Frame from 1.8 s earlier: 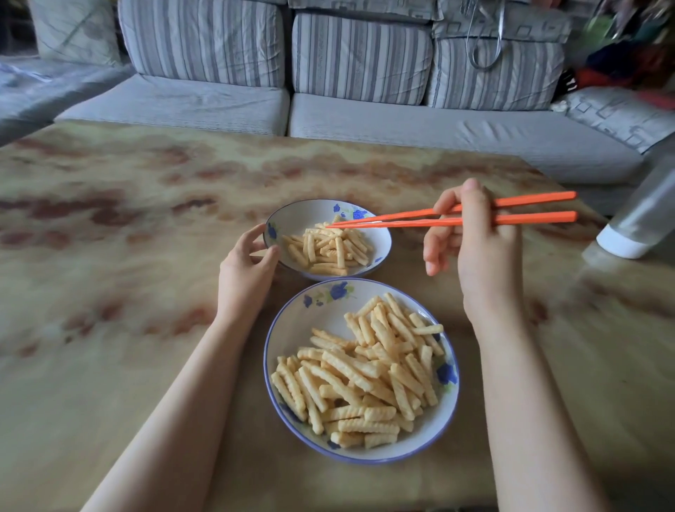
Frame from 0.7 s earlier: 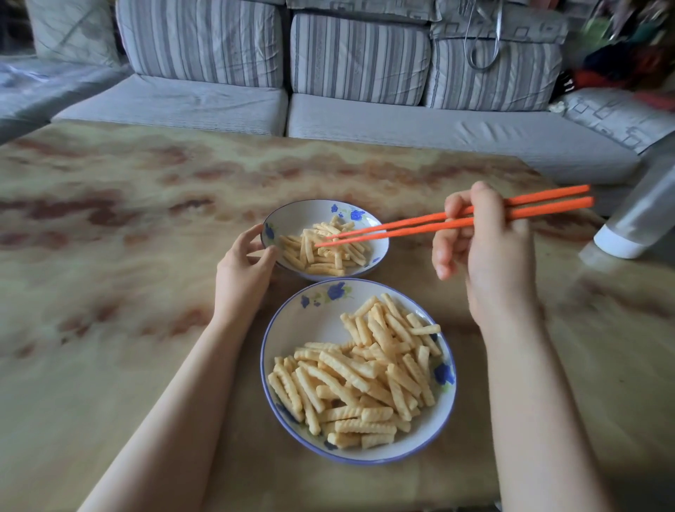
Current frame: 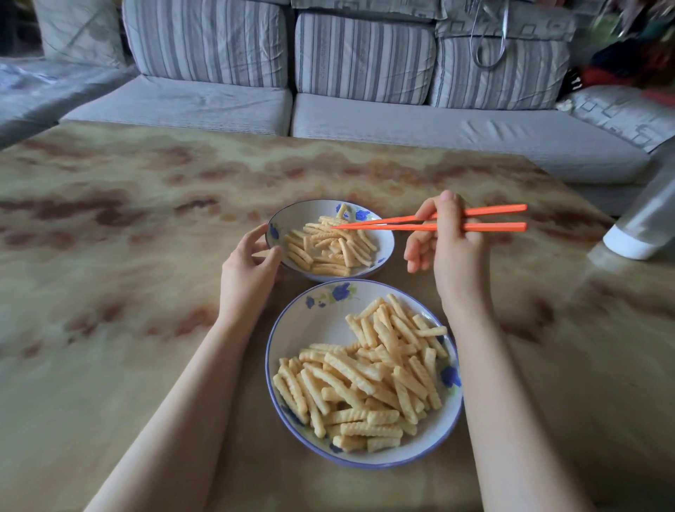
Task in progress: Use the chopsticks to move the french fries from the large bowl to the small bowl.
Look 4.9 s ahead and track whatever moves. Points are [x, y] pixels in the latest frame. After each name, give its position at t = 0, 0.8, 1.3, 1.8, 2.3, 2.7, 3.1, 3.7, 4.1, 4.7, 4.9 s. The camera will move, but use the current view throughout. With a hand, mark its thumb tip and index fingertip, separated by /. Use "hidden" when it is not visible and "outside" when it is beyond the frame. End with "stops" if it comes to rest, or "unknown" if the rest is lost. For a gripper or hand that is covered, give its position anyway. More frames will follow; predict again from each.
pair of orange chopsticks: [432, 223] [482, 245] [474, 246] [464, 233] [448, 225] [487, 240] [470, 242] [447, 228] [442, 258] [438, 256] [454, 234]
crinkle-cut french fry: [356, 329] [356, 329] [351, 336] [331, 283] [326, 241] hidden hidden hidden hidden hidden hidden
crinkle-cut french fry: [369, 309] [369, 309] [369, 309] [369, 309] [369, 309] [369, 309] [338, 301] [324, 247] [326, 248] [326, 248] hidden
crinkle-cut french fry: hidden hidden [321, 338] [321, 338] [321, 338] [321, 338] [321, 338] [321, 338] [321, 338] [311, 323] [316, 265]
right hand: [448, 194]/[422, 223] [482, 196]/[474, 245] [476, 200]/[469, 246] [483, 189]/[464, 228] [467, 194]/[441, 224] [501, 195]/[481, 234] [483, 201]/[468, 239] [466, 200]/[441, 227] [448, 209]/[440, 254] [449, 208]/[440, 251] [475, 198]/[456, 231]

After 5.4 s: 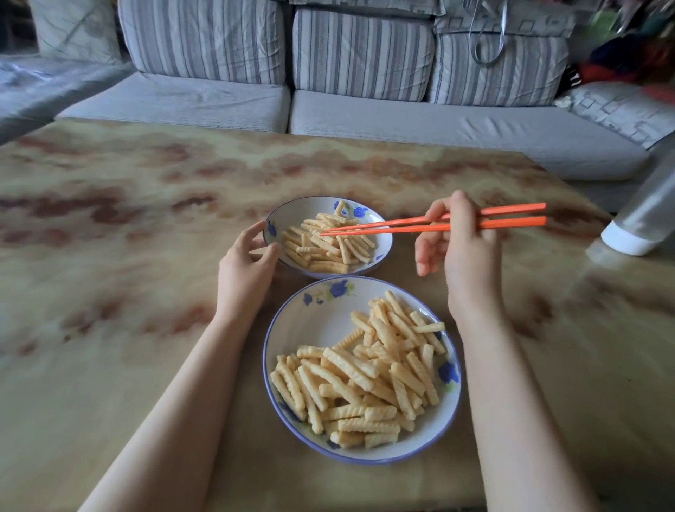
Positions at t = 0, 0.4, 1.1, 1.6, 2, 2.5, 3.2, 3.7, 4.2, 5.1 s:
pair of orange chopsticks: [435, 224] [460, 248] [449, 231] [420, 223] [466, 225] [453, 244] [433, 223] [489, 228] [464, 235] [433, 213]
crinkle-cut french fry: [349, 339] [349, 339] [312, 276] [310, 236] hidden hidden hidden hidden hidden hidden
crinkle-cut french fry: hidden hidden [351, 320] [351, 320] [351, 320] [348, 320] [318, 238] hidden hidden hidden
crinkle-cut french fry: hidden hidden [362, 317] [362, 317] [362, 317] [362, 317] [362, 317] [362, 317] [350, 310] [307, 232]
right hand: [454, 196]/[429, 223] [476, 198]/[462, 238] [471, 193]/[458, 225] [437, 194]/[412, 221] [475, 183]/[460, 222] [457, 196]/[448, 242] [451, 195]/[426, 221] [492, 183]/[479, 228] [468, 188]/[458, 236] [449, 183]/[427, 215]

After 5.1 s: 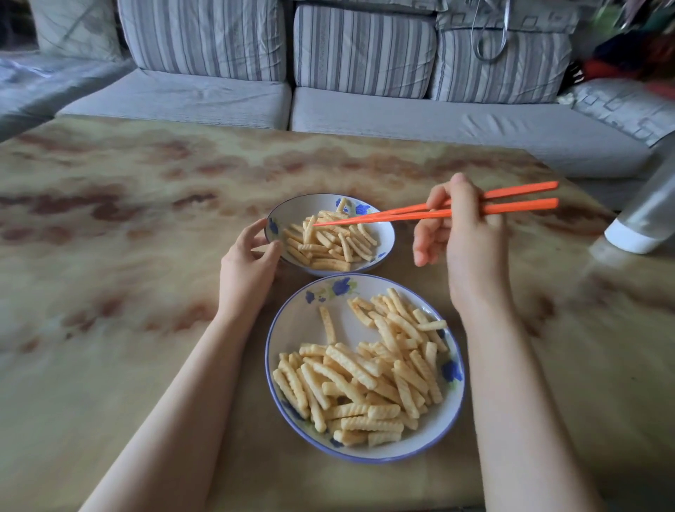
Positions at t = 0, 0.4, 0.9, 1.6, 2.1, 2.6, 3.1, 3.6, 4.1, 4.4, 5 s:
pair of orange chopsticks: [437, 210] [453, 238] [447, 231] [407, 218] [491, 222] [468, 234] [465, 212] [456, 212] [483, 236] [477, 234] [456, 219]
crinkle-cut french fry: [327, 324] [327, 324] [308, 299] [302, 223] [301, 222] [301, 222] [301, 222] [301, 222] hidden hidden hidden
crinkle-cut french fry: [360, 312] [360, 312] [360, 312] [360, 312] [360, 312] [346, 318] [336, 229] hidden hidden hidden hidden
right hand: [454, 180]/[431, 212] [451, 191]/[447, 239] [454, 182]/[442, 230] [419, 192]/[398, 219] [488, 174]/[477, 223] [460, 182]/[455, 239] [487, 176]/[465, 208] [472, 180]/[448, 212] [477, 191]/[469, 239] [478, 187]/[469, 235] [464, 183]/[445, 222]

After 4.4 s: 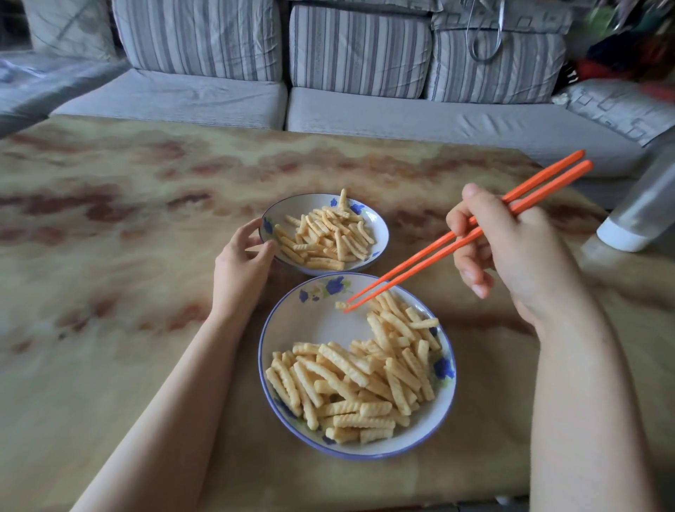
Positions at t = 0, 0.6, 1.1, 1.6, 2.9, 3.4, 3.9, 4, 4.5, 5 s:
pair of orange chopsticks: [467, 232] [447, 218] [498, 225] [460, 232] [488, 225] [483, 224] [436, 222] [447, 218] [483, 241] [486, 236]
crinkle-cut french fry: hidden [373, 305] [373, 305] [351, 306] hidden hidden hidden hidden hidden hidden
crinkle-cut french fry: hidden hidden hidden hidden [362, 299] [352, 278] [320, 247] [319, 245] hidden hidden
crinkle-cut french fry: hidden hidden hidden hidden hidden [355, 310] [355, 310] [355, 310] [355, 310] [354, 289]
right hand: [468, 186]/[459, 233] [454, 182]/[436, 221] [489, 181]/[479, 231] [461, 182]/[450, 235] [488, 180]/[476, 227] [498, 179]/[483, 219] [456, 191]/[432, 219] [468, 187]/[444, 216] [492, 193]/[483, 238] [502, 185]/[488, 232]

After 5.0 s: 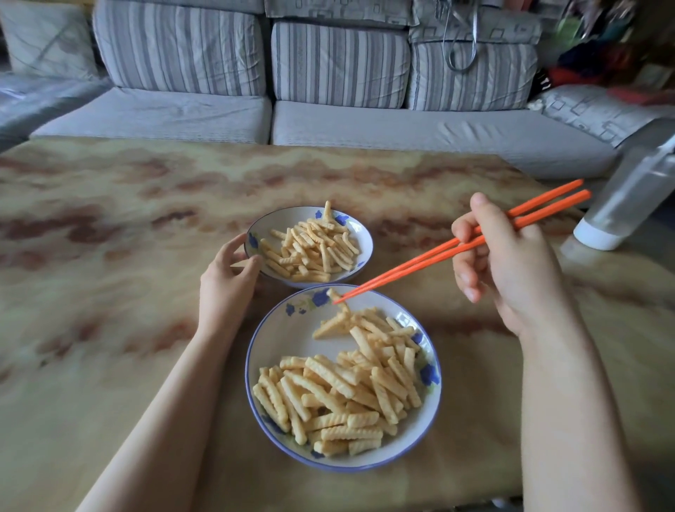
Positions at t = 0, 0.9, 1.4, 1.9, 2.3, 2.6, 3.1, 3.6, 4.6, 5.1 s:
pair of orange chopsticks: [462, 244] [438, 227] [426, 259] [434, 240] [412, 231] [444, 230] [458, 251] [449, 227] [455, 250] [435, 244]
crinkle-cut french fry: [339, 301] [314, 242] hidden hidden hidden hidden hidden hidden hidden hidden
crinkle-cut french fry: [328, 326] [328, 326] [328, 326] [317, 268] [320, 229] hidden hidden hidden hidden hidden
crinkle-cut french fry: hidden [337, 323] [337, 323] [337, 323] [337, 323] [337, 323] [337, 323] [326, 253] hidden hidden
crinkle-cut french fry: hidden hidden hidden hidden hidden hidden hidden [338, 330] [338, 330] [311, 298]
right hand: [474, 195]/[463, 240] [458, 195]/[433, 226] [432, 213]/[422, 253] [458, 199]/[443, 232] [430, 204]/[406, 231] [465, 191]/[447, 225] [464, 205]/[454, 246] [472, 190]/[453, 225] [461, 200]/[452, 242] [447, 197]/[437, 237]

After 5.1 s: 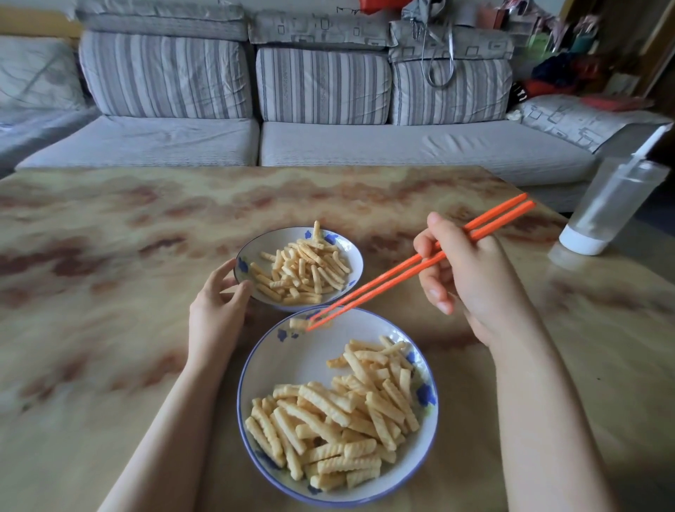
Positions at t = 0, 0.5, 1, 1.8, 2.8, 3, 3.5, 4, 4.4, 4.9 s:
pair of orange chopsticks: [422, 263] [373, 250] [433, 258] [454, 273] [442, 260] [466, 268] [444, 255] [408, 249] [449, 252] [435, 277]
crinkle-cut french fry: [302, 323] [274, 262] [277, 261] hidden hidden hidden hidden hidden hidden hidden
crinkle-cut french fry: hidden hidden hidden hidden [356, 344] [356, 344] [327, 306] [308, 265] hidden hidden
right hand: [431, 216]/[424, 257] [389, 219]/[369, 248] [442, 211]/[431, 252] [459, 230]/[456, 267] [452, 215]/[441, 253] [466, 222]/[460, 262] [458, 211]/[446, 250] [418, 217]/[399, 250] [458, 209]/[446, 251] [434, 226]/[433, 273]

